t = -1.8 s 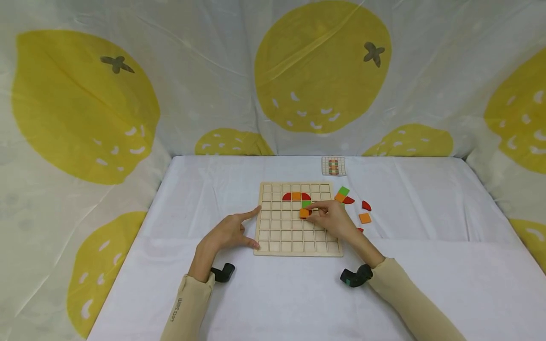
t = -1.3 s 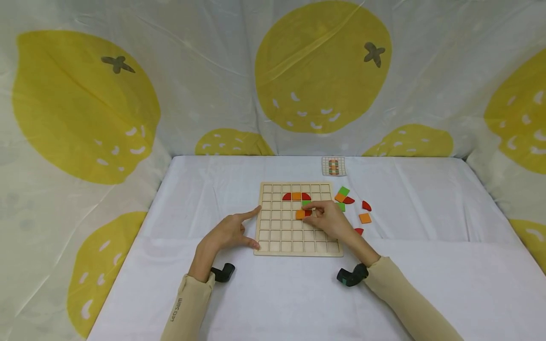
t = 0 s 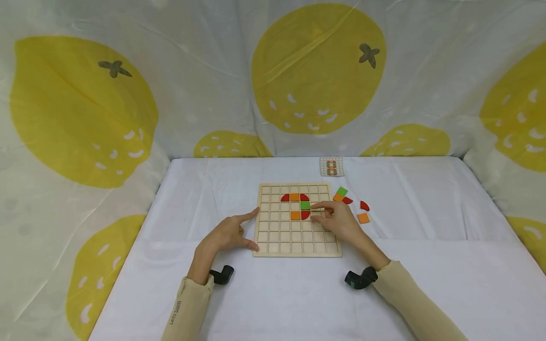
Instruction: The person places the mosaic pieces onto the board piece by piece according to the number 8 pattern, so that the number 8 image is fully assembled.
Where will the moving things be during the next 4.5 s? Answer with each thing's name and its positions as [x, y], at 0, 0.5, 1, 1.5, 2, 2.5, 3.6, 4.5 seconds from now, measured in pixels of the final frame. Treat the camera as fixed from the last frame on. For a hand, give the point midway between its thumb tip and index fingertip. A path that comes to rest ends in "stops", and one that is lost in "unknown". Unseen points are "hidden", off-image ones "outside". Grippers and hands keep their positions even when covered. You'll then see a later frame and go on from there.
red quarter-circle tile: [339, 219] [339, 219] [339, 219] [339, 219] [340, 218] [341, 215] [341, 213] [303, 216]
right hand: [305, 214] [331, 214] [341, 215] [337, 220] [336, 220] [337, 218] [341, 217] [300, 218]

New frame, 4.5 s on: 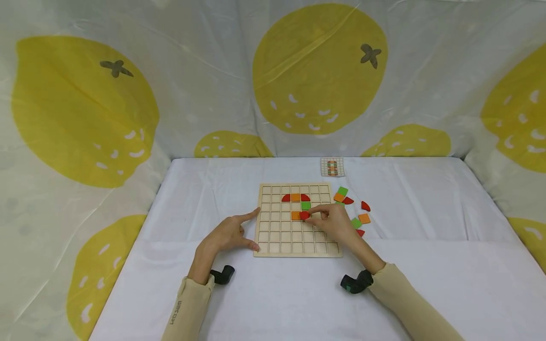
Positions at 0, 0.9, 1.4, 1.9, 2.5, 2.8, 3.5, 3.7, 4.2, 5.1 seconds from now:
red quarter-circle tile: [304, 216] [288, 215] stops
green square tile: [340, 207] [340, 207] [340, 207] [340, 207] [340, 207] [340, 207] [340, 207] [341, 210] [341, 211] [309, 207]
right hand: [301, 218] [283, 217] [282, 216] [284, 215] [327, 210] [337, 209] [337, 209] [339, 211] [340, 212] [307, 209]

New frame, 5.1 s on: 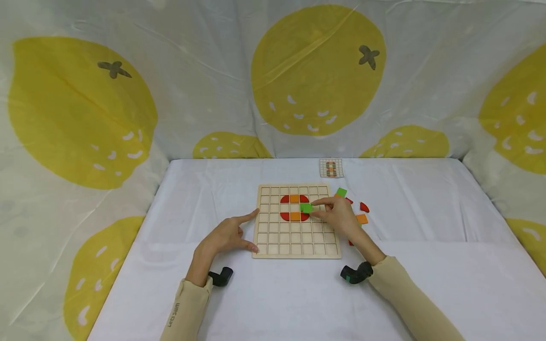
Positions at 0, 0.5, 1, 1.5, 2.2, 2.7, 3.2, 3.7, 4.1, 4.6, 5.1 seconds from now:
green square tile: [308, 208] [289, 207] stops
red quarter-circle tile: [364, 206] [364, 206] [364, 206] [364, 206] [364, 206] [364, 206] [364, 206] [363, 206] [360, 204] [324, 216] [309, 224]
right hand: [306, 210] [286, 208] [284, 207] [281, 207] [314, 207] [347, 216] [360, 209] [360, 209] [355, 208] [319, 220] [303, 227]

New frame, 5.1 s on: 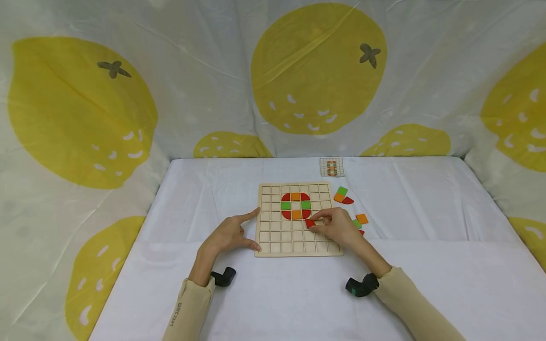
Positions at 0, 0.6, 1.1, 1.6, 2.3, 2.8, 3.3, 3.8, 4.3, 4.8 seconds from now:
right hand: [305, 226] [303, 226] [317, 215] [349, 207] [353, 208] [349, 206] [345, 193] [340, 190] [340, 190] [336, 198]

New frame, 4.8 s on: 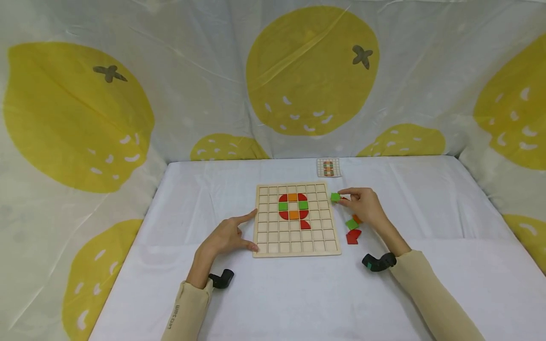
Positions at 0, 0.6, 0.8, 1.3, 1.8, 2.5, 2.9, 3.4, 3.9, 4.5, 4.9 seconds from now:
green square tile: [335, 197] [309, 233] stops
orange square tile: [336, 198] [336, 198] [336, 198] [336, 198] [336, 198] [336, 198] [336, 198] [336, 198] [341, 202] [327, 206] [303, 219]
right hand: [333, 198] [306, 236] [305, 237] [304, 235] [309, 230] [341, 207] [336, 201] [332, 200] [339, 204] [324, 208] [299, 219]

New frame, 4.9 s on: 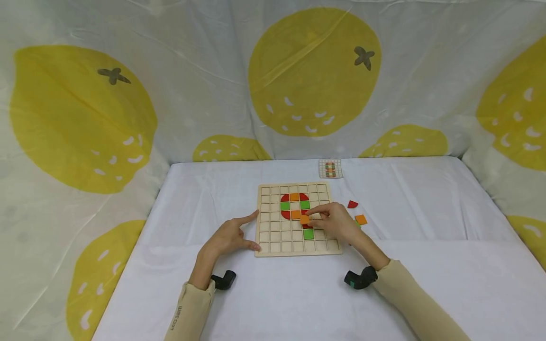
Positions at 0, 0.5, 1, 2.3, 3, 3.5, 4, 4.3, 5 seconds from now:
red quarter-circle tile: [352, 205] [352, 205] [352, 205] [352, 205] [352, 205] [352, 204] [352, 203] [350, 206] [346, 214]
right hand: [301, 220] [294, 226] [293, 225] [335, 218] [354, 221] [348, 206] [344, 205] [343, 209] [339, 217]

